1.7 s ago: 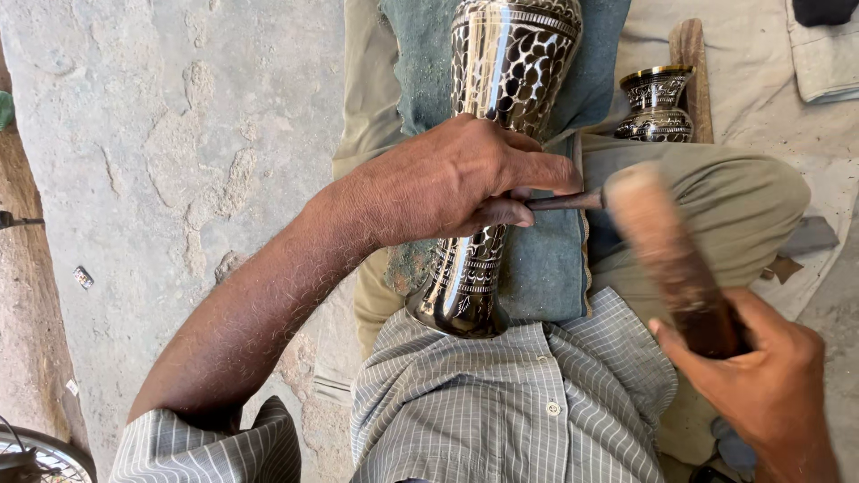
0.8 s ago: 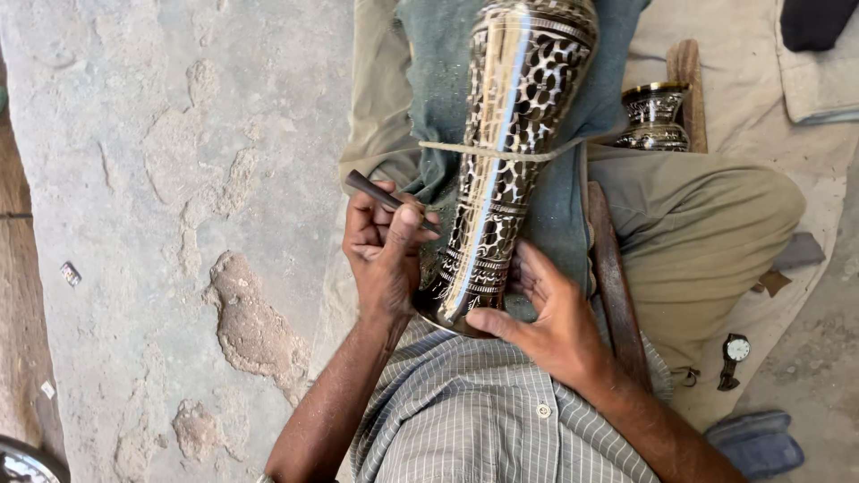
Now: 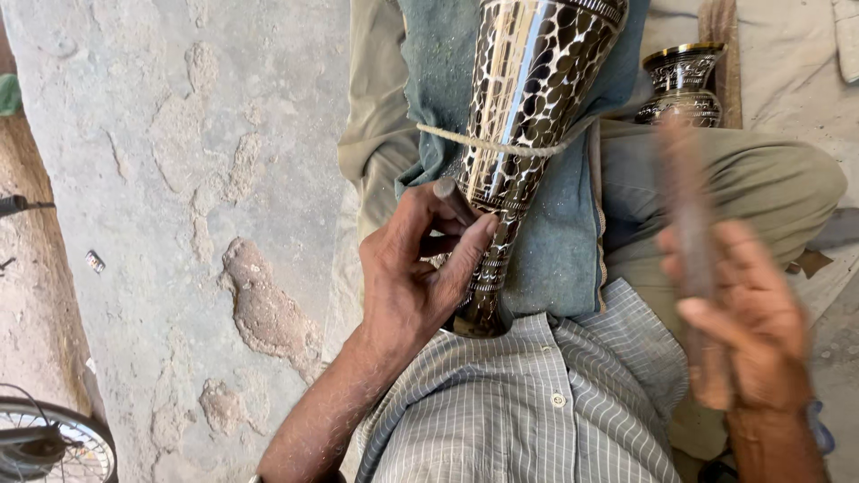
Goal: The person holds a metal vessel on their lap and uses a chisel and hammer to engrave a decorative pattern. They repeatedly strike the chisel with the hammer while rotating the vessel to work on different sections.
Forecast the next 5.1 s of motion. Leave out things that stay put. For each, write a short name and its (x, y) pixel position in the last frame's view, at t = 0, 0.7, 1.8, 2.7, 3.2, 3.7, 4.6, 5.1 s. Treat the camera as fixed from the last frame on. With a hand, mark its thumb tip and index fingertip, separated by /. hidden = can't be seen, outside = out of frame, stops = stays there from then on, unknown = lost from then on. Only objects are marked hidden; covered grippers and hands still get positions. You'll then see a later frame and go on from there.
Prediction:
small steel chisel: (462, 208) (477, 213) (490, 214) (501, 213) (475, 189) (485, 192) (500, 193) (508, 189)
wooden mallet stick: (695, 262) (622, 178) (616, 184) (629, 181) (691, 104) (622, 158) (623, 165) (639, 135)
left hand: (488, 228)/(465, 196) (492, 222)/(474, 178) (502, 234)/(493, 178) (504, 238)/(503, 191) (496, 210)/(470, 161) (501, 214)/(480, 156) (505, 225)/(500, 174) (508, 232)/(508, 160)
right hand: (671, 307)/(696, 227) (766, 224)/(732, 151) (737, 218)/(710, 163) (723, 217)/(715, 163) (767, 158)/(759, 113) (741, 180)/(726, 99) (754, 222)/(711, 145) (740, 212)/(737, 162)

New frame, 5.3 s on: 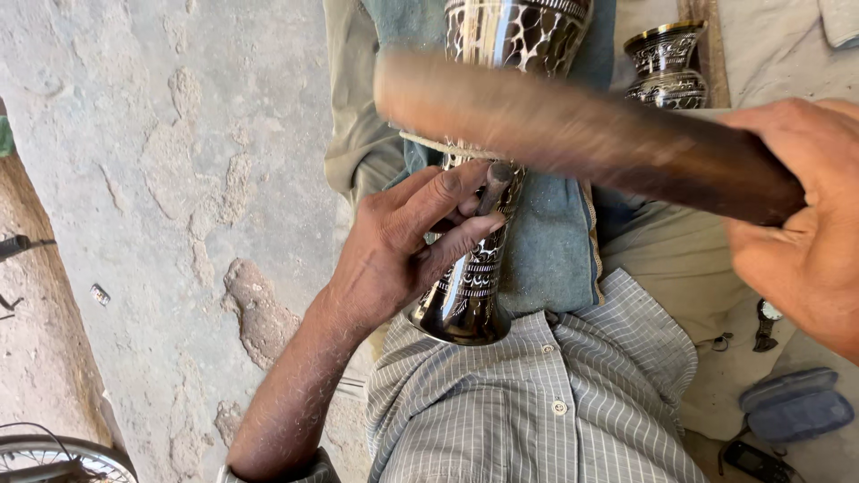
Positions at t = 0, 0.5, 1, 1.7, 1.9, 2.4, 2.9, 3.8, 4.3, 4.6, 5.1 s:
small steel chisel: (493, 192) (498, 188) (504, 193) (531, 177) (535, 176) (539, 184) (544, 189) (551, 201) (555, 203) (559, 193) (564, 190)
wooden mallet stick: (617, 141) (695, 93) (708, 106) (816, 163) (735, 165) (696, 210) (748, 201) (799, 212) (829, 286) (819, 319) (806, 301)
left hand: (496, 234)/(491, 160) (496, 232)/(495, 160) (496, 234)/(504, 175) (524, 213)/(539, 152) (528, 213)/(546, 148) (523, 220)/(545, 152) (528, 223)/(554, 159) (524, 229)/(565, 176) (527, 230)/(568, 178) (541, 224)/(572, 168) (542, 219)/(578, 164)
right hand: (745, 205)/(718, 144) (714, 183)/(714, 123) (710, 187)/(729, 144) (708, 258)/(736, 247) (720, 265)/(743, 243) (719, 279)/(731, 261) (714, 283)/(740, 271) (734, 294)/(737, 265) (724, 286)/(747, 281) (732, 284)/(760, 286) (754, 266)/(753, 275)

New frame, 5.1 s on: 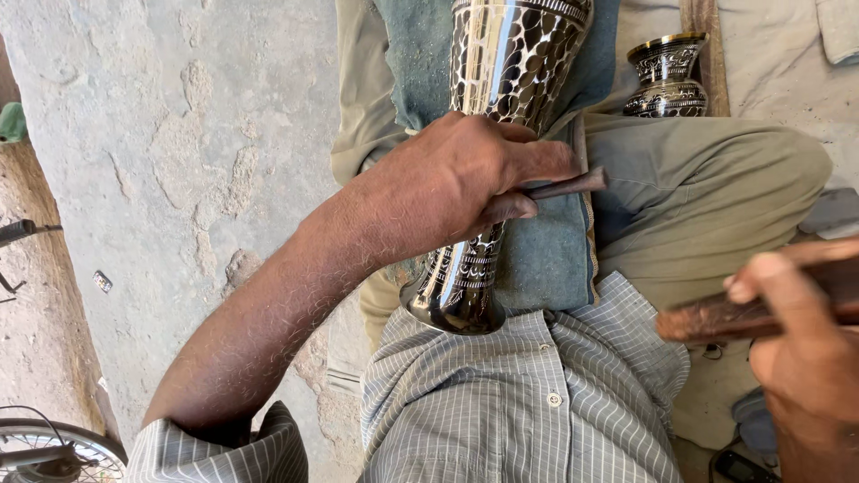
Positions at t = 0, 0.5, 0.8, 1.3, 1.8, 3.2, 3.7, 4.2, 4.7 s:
small steel chisel: (562, 188) (474, 158) (502, 161) (482, 158) (463, 163) (575, 187) (577, 190) (489, 191) (503, 195)
wooden mallet stick: (792, 303) (789, 218) (851, 172) (669, 87) outside (795, 258) (801, 244) (755, 216) (769, 131)
left hand: (540, 215)/(576, 164) (488, 203)/(468, 171) (499, 206)/(494, 141) (496, 199)/(479, 150) (482, 205)/(463, 157) (549, 207)/(593, 157) (552, 194)/(592, 164) (493, 228)/(488, 180) (500, 236)/(500, 177)
right hand: (744, 269)/(743, 278) (719, 282)/(748, 230) (764, 213)/(799, 160) (770, 120)/(755, 63) (787, 114)/(784, 40) (691, 277)/(730, 254) (695, 275)/(712, 255) (703, 261)/(732, 208) (808, 220)/(826, 200)

